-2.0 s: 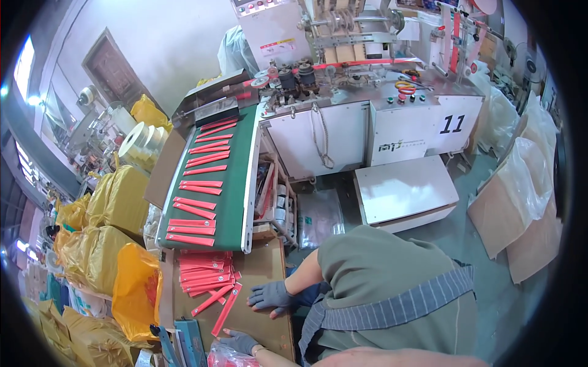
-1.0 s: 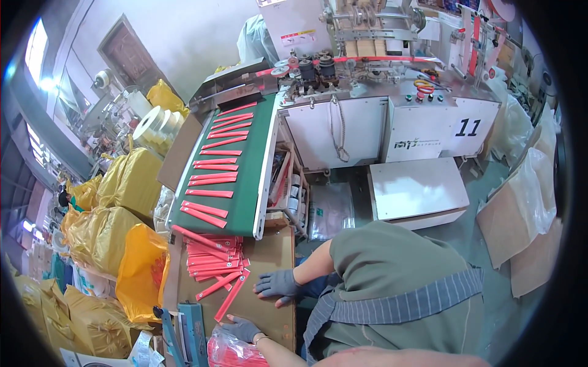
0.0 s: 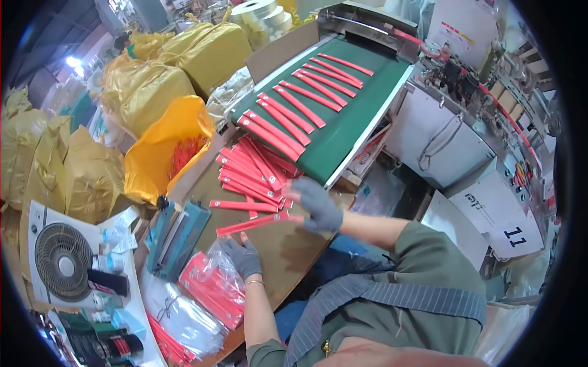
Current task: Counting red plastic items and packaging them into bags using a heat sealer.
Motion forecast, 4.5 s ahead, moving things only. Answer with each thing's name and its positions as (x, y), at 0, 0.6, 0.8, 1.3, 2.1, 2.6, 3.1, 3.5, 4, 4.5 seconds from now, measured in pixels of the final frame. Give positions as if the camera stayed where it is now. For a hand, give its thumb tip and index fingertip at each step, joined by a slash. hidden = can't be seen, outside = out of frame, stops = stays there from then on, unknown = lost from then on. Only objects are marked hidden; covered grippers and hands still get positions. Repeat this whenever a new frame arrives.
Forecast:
bunch of red sleeves: (254, 172) (254, 172) (246, 179) (249, 209) (211, 258) (256, 293) (224, 250) (225, 249) (300, 295) (306, 304)
small clear plastic bag: (223, 264) (221, 249) (221, 239) (220, 245) (239, 304) (257, 343) (166, 260) (168, 244) hidden hidden
left hand: (242, 236)/(225, 236) (238, 220)/(226, 222) (227, 202)/(223, 206) (236, 197)/(228, 199) (229, 282)/(221, 270) (267, 303)/(248, 302) (237, 266)/(212, 244) (240, 258)/(215, 240) (243, 304)/(260, 273) (252, 279)/(260, 273)
right hand: (292, 217)/(287, 192) (298, 107)/(305, 92) (251, 180)/(254, 148) (228, 203)/(247, 198) (227, 273)/(217, 255) (261, 300)/(252, 286) (234, 280)/(194, 234) (225, 279)/(187, 229) (246, 287)/(240, 292) (257, 297)/(251, 299)

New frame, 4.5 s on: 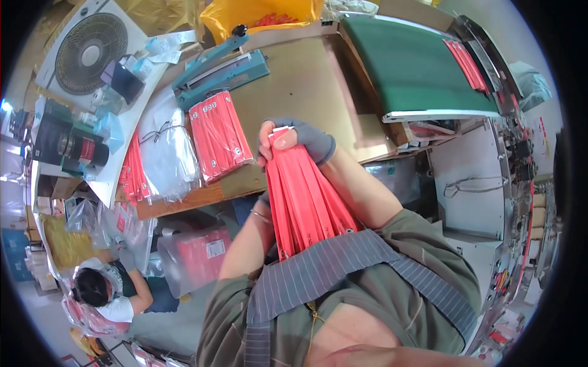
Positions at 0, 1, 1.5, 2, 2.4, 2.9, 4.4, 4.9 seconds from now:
bunch of red sleeves: (303, 197) (298, 197) (299, 192) (265, 90) (274, 77) (265, 95) (235, 117) (232, 181)
small clear plastic bag: hidden (269, 100) (295, 180) (270, 94) (276, 81) (265, 100) (235, 117) (230, 177)
sealed pack of red sleeves: (220, 136) (220, 136) (220, 136) (220, 136) (220, 136) (220, 136) (220, 136) (217, 196)
left hand: (272, 140)/(283, 141) (270, 128)/(266, 122) (292, 212)/(278, 220) (221, 87)/(220, 90) (223, 70)/(224, 73) (238, 73)/(248, 76) (200, 136)/(198, 141) (198, 193)/(201, 179)
right hand: (282, 142)/(269, 145) (272, 132)/(256, 132) (318, 188)/(301, 181) (285, 63)/(285, 57) (307, 34)/(306, 37) (282, 50)/(288, 28) (242, 52)/(256, 39) (234, 185)/(224, 175)

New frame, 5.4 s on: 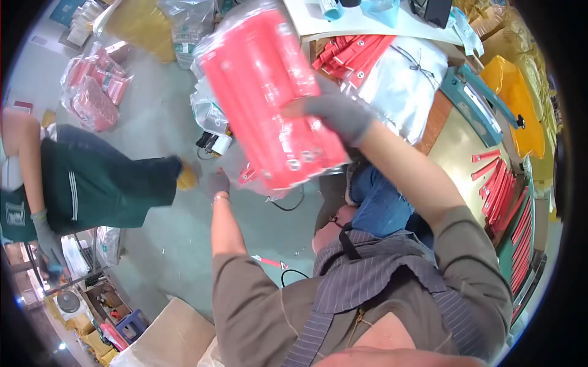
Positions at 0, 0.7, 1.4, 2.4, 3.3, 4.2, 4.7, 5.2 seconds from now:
bunch of red sleeves: (271, 99) (296, 173) (291, 177) hidden hidden hidden hidden hidden
large labelled bag of red packs: (246, 172) (295, 170) (290, 177) (284, 172) stops
large white bag with red print: (267, 49) (267, 49) (267, 49) outside (284, 36) stops
bunch of red sleeves: (498, 188) (498, 188) (498, 188) (498, 188) (498, 188) (499, 194) (489, 180) (519, 181)
left hand: (221, 167)/(217, 176) (251, 186)/(254, 196) (240, 194)/(241, 203) (200, 26)/(215, 24) (379, 180)/(379, 178) (496, 181)/(487, 167) (502, 168)/(487, 164) (503, 204)/(512, 156)
right hand: (289, 112)/(280, 82) (323, 168)/(319, 149) (332, 165)/(331, 164) (400, 161)/(408, 136) (384, 186)/(395, 162) (511, 192)/(513, 200) (492, 172)/(487, 173) (512, 202)/(518, 171)

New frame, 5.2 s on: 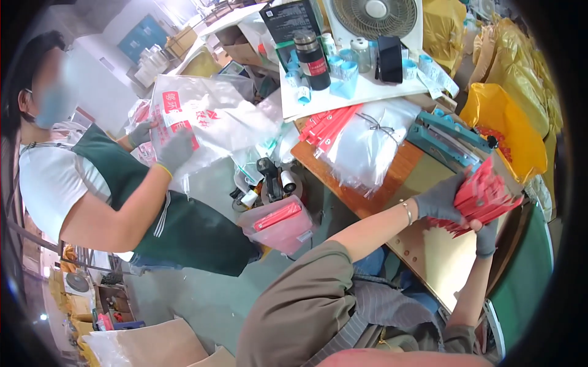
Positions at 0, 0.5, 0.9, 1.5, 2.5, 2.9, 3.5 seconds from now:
bunch of red sleeves: (482, 195) (412, 265) (406, 266) (406, 265) (442, 250) (472, 196) (458, 211)
small clear plastic bag: hidden hidden (354, 166) (399, 199) (445, 245) (471, 198) (460, 212)
left hand: (465, 226)/(473, 173) (421, 247)/(425, 248) (360, 162)/(356, 159) (402, 188)/(404, 203) (453, 222)/(447, 216) (458, 161)/(456, 161) (460, 177)/(460, 180)
right hand: (480, 221)/(492, 188) (432, 226)/(424, 219) (426, 221)/(420, 219) (428, 220)/(424, 215) (470, 235)/(474, 232) (509, 197)/(509, 196) (511, 208)/(513, 206)

